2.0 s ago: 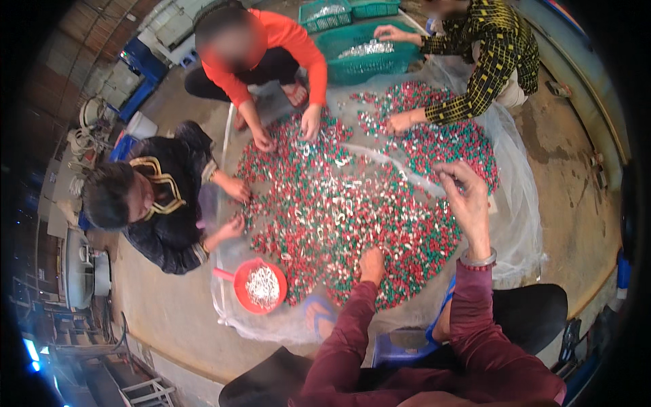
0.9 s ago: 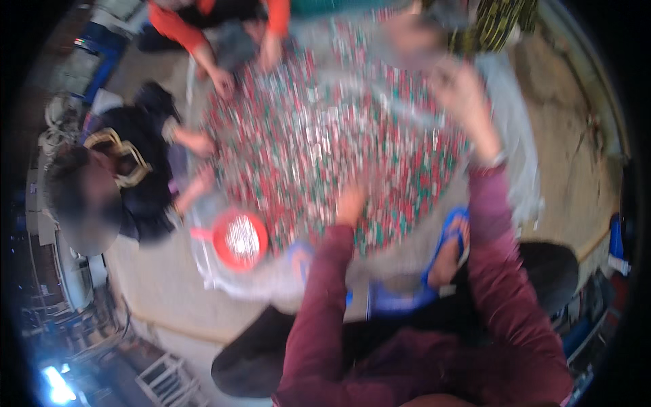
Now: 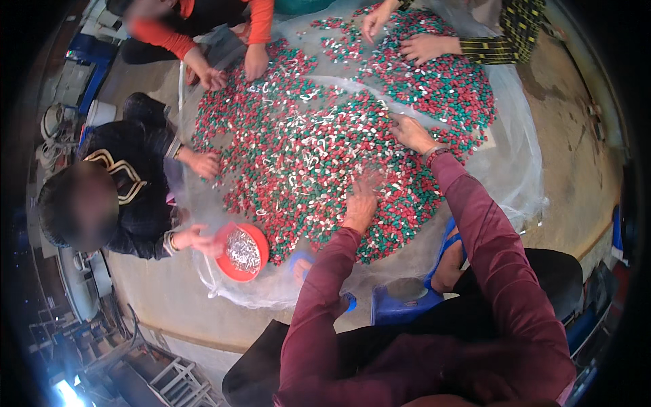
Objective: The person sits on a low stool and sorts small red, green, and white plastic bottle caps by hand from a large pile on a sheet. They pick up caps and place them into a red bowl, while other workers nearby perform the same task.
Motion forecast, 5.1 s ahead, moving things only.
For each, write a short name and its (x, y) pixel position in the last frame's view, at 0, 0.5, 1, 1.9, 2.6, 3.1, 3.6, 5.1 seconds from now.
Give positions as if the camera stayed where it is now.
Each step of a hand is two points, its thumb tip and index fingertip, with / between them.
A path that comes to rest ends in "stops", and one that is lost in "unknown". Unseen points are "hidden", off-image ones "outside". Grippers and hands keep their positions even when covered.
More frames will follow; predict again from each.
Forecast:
bunch of white plastic hooks: hidden (327, 204) (331, 213) (335, 201) (348, 185) (348, 205) (343, 194) (345, 203)
left hand: (370, 195)/(366, 191) (326, 201)/(334, 209) (330, 206)/(328, 201) (342, 197)/(340, 204) (362, 184)/(353, 183) (360, 203)/(353, 208) (351, 189)/(350, 193) (342, 189)/(349, 184)
right hand: (390, 130)/(390, 115) (370, 202)/(357, 187) (381, 176)/(366, 161) (381, 186)/(369, 168) (399, 179)/(393, 166) (392, 192)/(390, 187) (385, 186)/(386, 187) (392, 172)/(391, 149)

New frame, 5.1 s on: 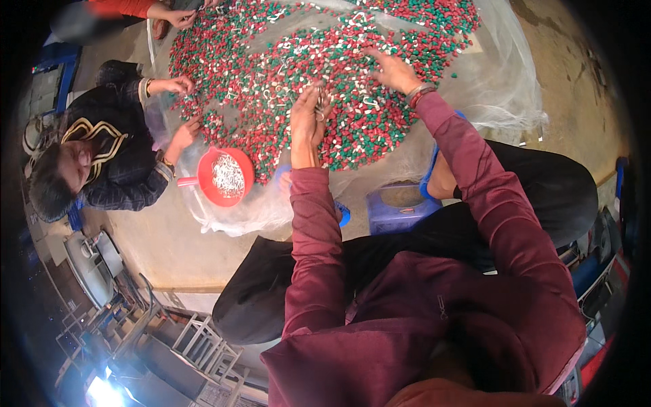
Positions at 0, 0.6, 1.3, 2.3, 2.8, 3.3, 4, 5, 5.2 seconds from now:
bunch of white plastic hooks: (320, 103) (352, 92) (310, 107) (320, 94) (335, 121) (212, 163) hidden hidden hidden
left hand: (315, 89)/(322, 84) (362, 94)/(356, 89) (303, 88)/(312, 101) (327, 89)/(329, 86) (307, 113)/(326, 100) (212, 164)/(208, 156) (279, 92)/(263, 78) (290, 122)/(277, 108) (292, 120)/(279, 107)
right hand: (370, 74)/(367, 53) (376, 78)/(387, 73) (363, 84)/(365, 87) (346, 68)/(351, 84) (316, 110)/(309, 106) (328, 37)/(323, 29) (382, 81)/(378, 70) (422, 68)/(431, 54) (424, 65)/(431, 51)

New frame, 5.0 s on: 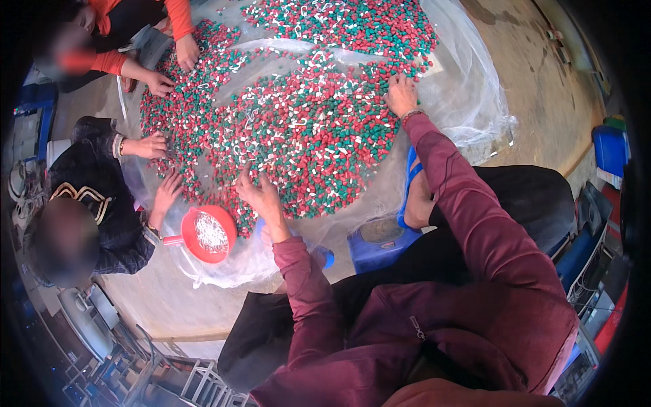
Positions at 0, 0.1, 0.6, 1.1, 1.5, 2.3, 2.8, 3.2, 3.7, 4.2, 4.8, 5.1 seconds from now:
bunch of white plastic hooks: hidden hidden hidden (288, 142) (316, 141) (315, 149) (309, 158) (305, 163) (308, 167) (299, 169) stops
left hand: (263, 174)/(248, 162) (264, 172)/(251, 161) (304, 127)/(301, 119) (300, 136)/(296, 140) (302, 131)/(315, 128) (296, 129)/(309, 145) unknown
right hand: (385, 96)/(393, 80) (387, 92)/(393, 77) (366, 95)/(367, 89) (369, 93)/(369, 85) (353, 109)/(352, 103) (371, 71)/(377, 59) (379, 84)/(377, 72) (394, 85)/(389, 70) (386, 90)/(388, 79) (387, 88)/(380, 74) (391, 90)/(389, 80) (394, 89)/(393, 82)

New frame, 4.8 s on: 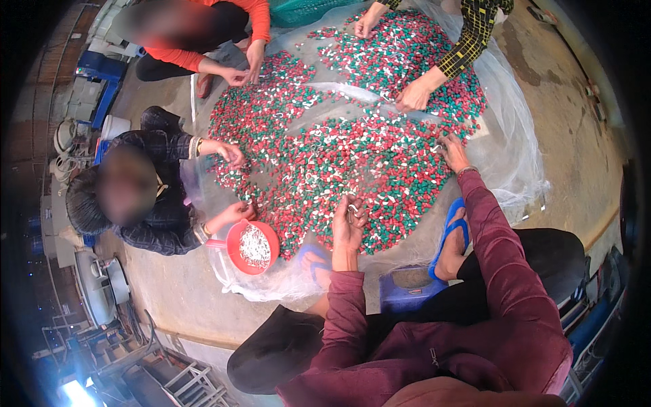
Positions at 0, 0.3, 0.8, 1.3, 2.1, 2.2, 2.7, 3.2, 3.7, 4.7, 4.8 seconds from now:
bunch of white plastic hooks: (354, 210) (353, 209) (359, 199) (243, 248) hidden hidden hidden hidden hidden hidden hidden
bunch of white plastic hooks: hidden hidden hidden hidden hidden hidden hidden hidden (341, 197) (352, 183) (356, 179)
left hand: (342, 197)/(352, 198) (342, 197)/(352, 199) (334, 192)/(355, 178) (220, 241)/(222, 230) (358, 206)/(354, 195) (370, 211)/(371, 199) (368, 181)/(363, 163) (372, 179)/(373, 162) (342, 201)/(345, 193) (360, 189)/(351, 179) (366, 181)/(361, 176)
right hand: (441, 151)/(440, 141) (444, 150)/(443, 143) (360, 184)/(353, 177) (365, 180)/(352, 162) (380, 173)/(366, 162) (384, 168)/(370, 159) (395, 160)/(388, 144) (391, 180)/(378, 171) (401, 167)/(395, 151) (383, 182)/(381, 174) (383, 182)/(383, 174)

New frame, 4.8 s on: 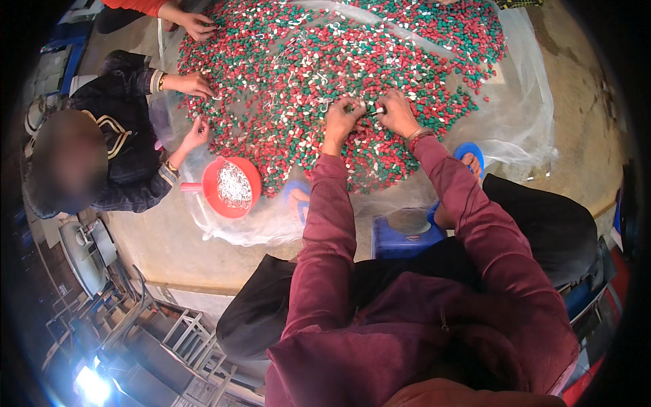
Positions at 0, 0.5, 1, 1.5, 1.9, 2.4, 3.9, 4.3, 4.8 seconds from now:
bunch of white plastic hooks: (351, 108) (343, 115) (369, 102) (325, 125) (313, 122) (355, 101) (325, 117) (324, 119) (331, 107)
left hand: (363, 110)/(356, 104) (354, 118)/(350, 107) (379, 115)/(377, 104) (341, 119)/(336, 121) (313, 113)/(326, 132) (361, 100)/(353, 103) (330, 111)/(326, 110) (334, 118)/(328, 115) (327, 112)/(327, 111)
right hand: (381, 113)/(382, 105) (379, 107)/(371, 96) (398, 87)/(393, 80) (390, 85)/(384, 80) (376, 95)/(375, 82) (373, 105)/(375, 99) (351, 108)/(347, 107) (351, 103)/(347, 98) (356, 96)/(349, 91)

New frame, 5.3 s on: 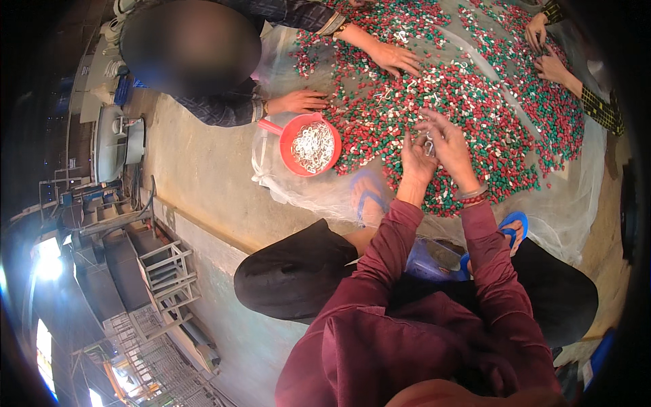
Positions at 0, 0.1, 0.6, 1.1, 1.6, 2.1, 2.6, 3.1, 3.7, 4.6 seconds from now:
bunch of white plastic hooks: (427, 147) (420, 148) (304, 143) hidden hidden hidden hidden hidden hidden hidden
bunch of white plastic hooks: hidden hidden hidden hidden (416, 144) (424, 127) (412, 130) (417, 118) (430, 129) (438, 125)
white plastic hook: hidden hidden hidden hidden hidden (469, 140) (479, 143) (462, 138) (487, 138) (465, 145)
left hand: (406, 131)/(425, 126) (401, 134)/(420, 126) (292, 136)/(293, 131) (430, 127)/(426, 118) (419, 142)/(422, 137) (434, 128)/(430, 127) (417, 127)/(417, 138) (425, 122)/(419, 119) (435, 132)/(431, 132) (446, 132)/(437, 129)
right hand: (432, 126)/(422, 111) (424, 132)/(414, 117) (467, 111)/(461, 99) (485, 137)/(485, 124) (464, 143)/(467, 136) (465, 143)/(464, 134) (475, 140)/(471, 132) (458, 138)/(460, 137) (483, 137)/(478, 122) (462, 144)/(463, 146)

